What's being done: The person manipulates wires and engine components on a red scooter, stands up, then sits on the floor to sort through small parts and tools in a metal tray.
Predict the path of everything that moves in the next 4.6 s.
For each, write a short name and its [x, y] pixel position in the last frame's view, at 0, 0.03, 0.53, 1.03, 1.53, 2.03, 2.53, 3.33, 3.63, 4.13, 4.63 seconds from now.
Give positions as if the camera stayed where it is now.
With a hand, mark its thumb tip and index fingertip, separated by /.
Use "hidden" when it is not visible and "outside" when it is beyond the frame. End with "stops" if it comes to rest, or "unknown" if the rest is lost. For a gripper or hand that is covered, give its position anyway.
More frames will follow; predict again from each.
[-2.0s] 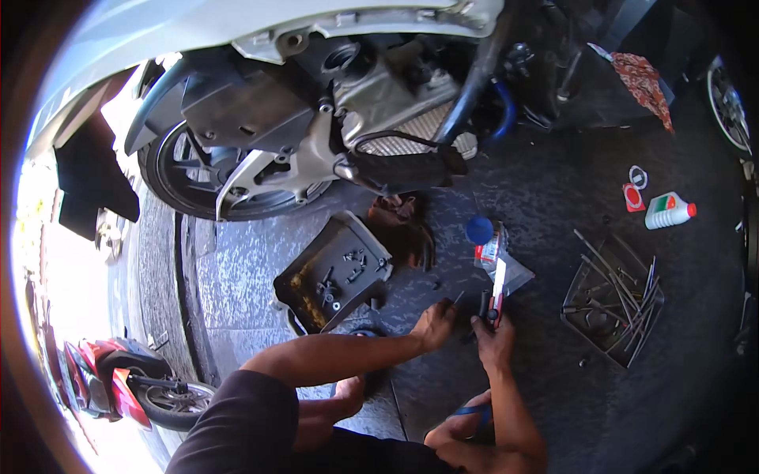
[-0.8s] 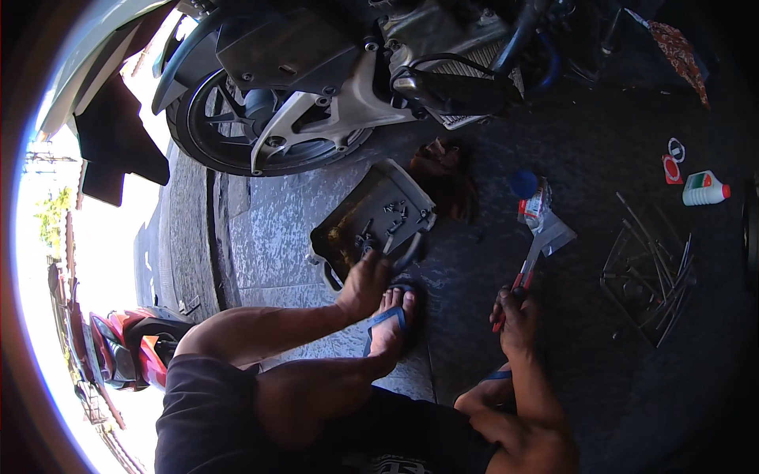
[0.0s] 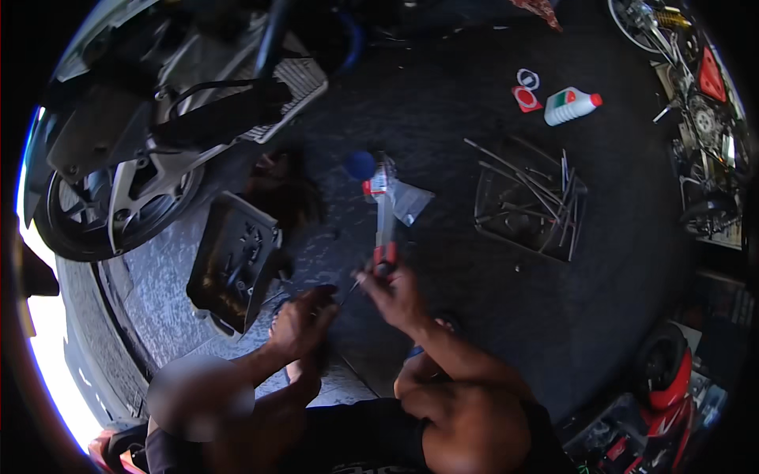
red utility knife: [384, 251] [414, 245] [558, 224] [422, 191] [376, 163] [486, 282] [461, 239] [443, 96] [389, 201] [342, 256] [392, 206]
gray cut-jug parts tray: [235, 263] [235, 263] [243, 257] [198, 267] [209, 249] stops
brown rag: [282, 185] [282, 185] [282, 185] [282, 185] [282, 185] [278, 166] [304, 212] [310, 295] [275, 266] [221, 340] [233, 343]
small jar with blue lid: [361, 165] [361, 165] [361, 165] [361, 165] [361, 165] [332, 168] [325, 244] [292, 331] [253, 296] [201, 361] [200, 366]
clear plastic parts bag with red label: [400, 196] [400, 196] [400, 196] [400, 196] [400, 196] [400, 196] [400, 196] [400, 196] [400, 196] [347, 299] [295, 326]
white ring in clear packet: [528, 79] [528, 79] [528, 79] [528, 79] [528, 79] [528, 79] [528, 79] [461, 85] [400, 164] [350, 225] hidden
thin metal tool: [355, 286] [372, 278] hidden hidden hidden hidden hidden hidden hidden hidden hidden
left hand: [331, 305]/[328, 295] [324, 306]/[321, 294] [215, 311]/[222, 314] [165, 315]/[160, 318] [333, 200]/[336, 157] [331, 181]/[320, 144] [329, 260]/[314, 224] [322, 344]/[276, 309] [274, 306]/[242, 278] [219, 364]/[197, 345] [215, 364]/[198, 352]
right hand: [374, 269]/[378, 274] [388, 261]/[390, 267] [530, 230]/[535, 223] [410, 213]/[419, 195] [384, 185]/[390, 173] [475, 286]/[492, 275] [452, 226]/[467, 210] [441, 111]/[450, 100] [388, 211]/[394, 180] [341, 264]/[344, 238] [381, 205]/[391, 211]

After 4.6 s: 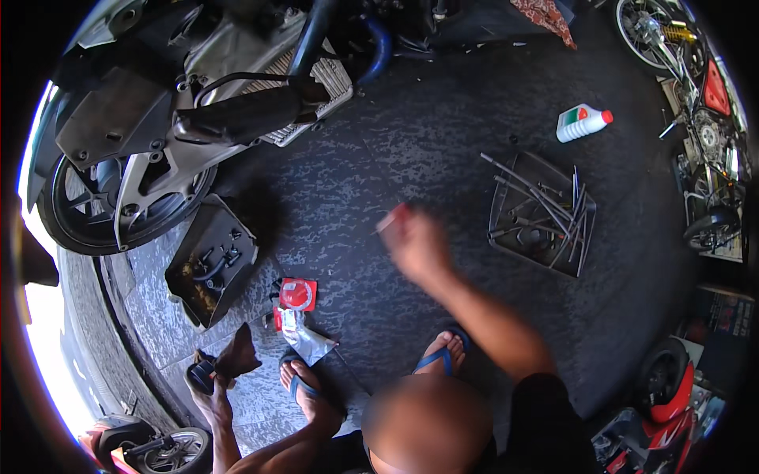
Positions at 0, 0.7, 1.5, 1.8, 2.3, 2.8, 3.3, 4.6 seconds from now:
red utility knife: [397, 218] [498, 123] [296, 284] [339, 249] [355, 263] [411, 261] [417, 261] [321, 277]
brown rag: [236, 354] [218, 381] stops
small jar with blue lid: [202, 376] [217, 376] [233, 376] stops
small round metal part: [361, 268] [361, 268] [290, 311] [215, 342] hidden hidden hidden hidden
left hand: [217, 375]/[200, 362] [253, 359]/[232, 346] [269, 322]/[284, 329] [207, 348]/[210, 346] [214, 345]/[214, 343] [90, 229]/[103, 230] [198, 323]/[197, 321] [316, 325]/[288, 304]
right hand: [387, 217]/[396, 223] [488, 138]/[498, 129] [300, 304]/[301, 290] [343, 271]/[346, 258] [357, 281]/[360, 266] [411, 281]/[413, 273] [417, 282]/[415, 273] [322, 297]/[308, 265]

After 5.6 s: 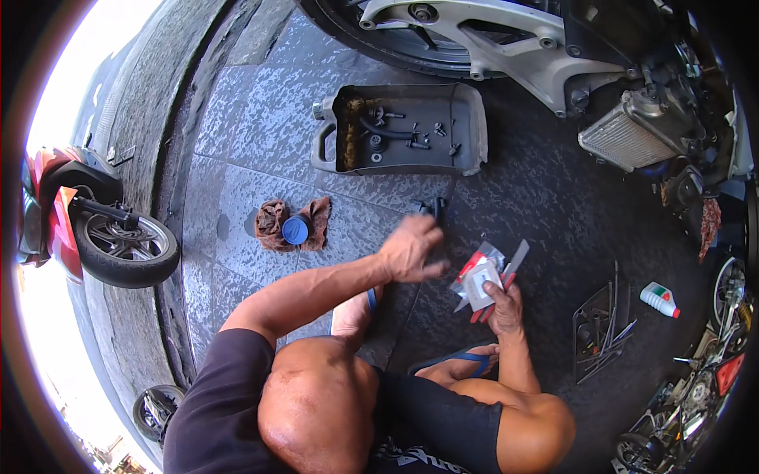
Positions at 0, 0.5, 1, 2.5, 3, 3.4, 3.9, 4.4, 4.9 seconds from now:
red utility knife: [506, 280] [504, 288] [504, 282] [468, 222] [444, 233] [453, 244] [456, 235] [503, 286] [510, 299]
brown rag: [287, 224] [287, 224] [287, 224] [287, 224] [287, 224] [287, 224] [316, 220] [388, 225] [492, 239]
small jar with blue lid: [295, 230] [295, 230] [295, 230] [295, 230] [295, 230] [295, 230] [296, 230] [356, 243] [459, 251]
clear plastic parts bag with red label: [477, 273] [476, 283] [475, 282] [419, 232] [280, 191] [144, 198] [172, 190] stops
red square packet: [480, 287] [481, 295] [480, 295] [435, 245] [299, 199] hidden hidden hidden hidden
short black hose piece: [439, 209] [441, 205] [411, 205] hidden hidden hidden hidden hidden hidden
left hand: [440, 266]/[440, 237] [447, 222]/[442, 195] [422, 213]/[416, 203] [276, 193]/[268, 181] [273, 183]/[280, 181] [166, 189]/[157, 194] [309, 234]/[288, 211] [359, 256]/[363, 217] [457, 271]/[458, 229]
right hand: [487, 284]/[484, 268] [486, 292]/[482, 278] [486, 293]/[483, 276] [443, 243]/[434, 225] [422, 246]/[424, 230] [436, 256]/[433, 241] [451, 249]/[451, 245] [493, 291]/[486, 295] [497, 300]/[493, 298]

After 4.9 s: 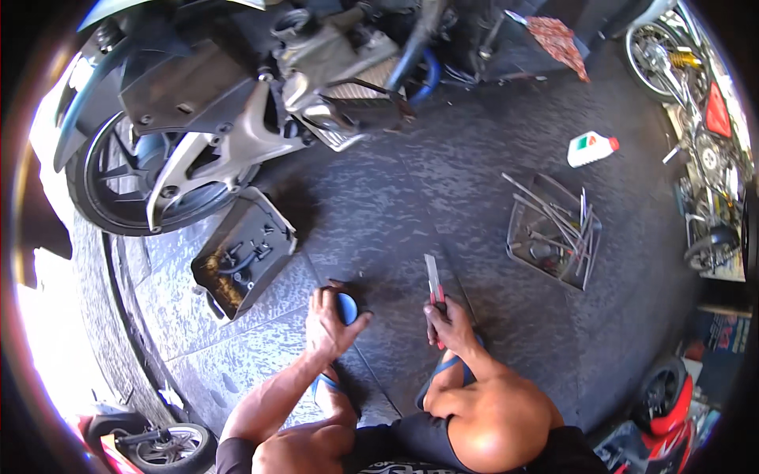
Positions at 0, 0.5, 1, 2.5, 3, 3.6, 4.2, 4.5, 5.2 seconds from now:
red utility knife: [436, 296] [411, 265] [439, 240] hidden hidden hidden hidden hidden hidden
brown rag: [336, 292] [366, 300] [370, 275] hidden hidden hidden hidden hidden hidden
small jar with blue lid: [344, 308] [387, 286] [398, 257] hidden hidden hidden hidden hidden hidden
left hand: [364, 318]/[338, 289] [374, 321]/[345, 289] [339, 310]/[332, 300] [690, 197]/[679, 189] unknown
right hand: [423, 308]/[423, 307] [394, 286]/[401, 276] [428, 248]/[427, 249] unknown

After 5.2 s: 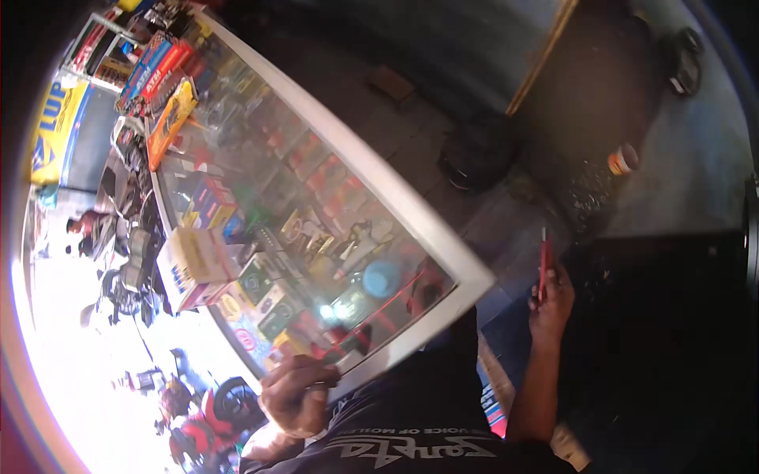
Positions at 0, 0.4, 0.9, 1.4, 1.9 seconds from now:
red utility knife: [546, 263] [475, 196] [430, 237] hidden hidden
left hand: [327, 378]/[334, 368] [440, 232]/[399, 234] [442, 189]/[398, 186] [479, 194]/[416, 176] [365, 385]/[352, 370]
right hand: [550, 270]/[549, 255] [485, 199]/[479, 199] [429, 237]/[431, 240] [444, 237]/[446, 235] [377, 293]/[377, 283]

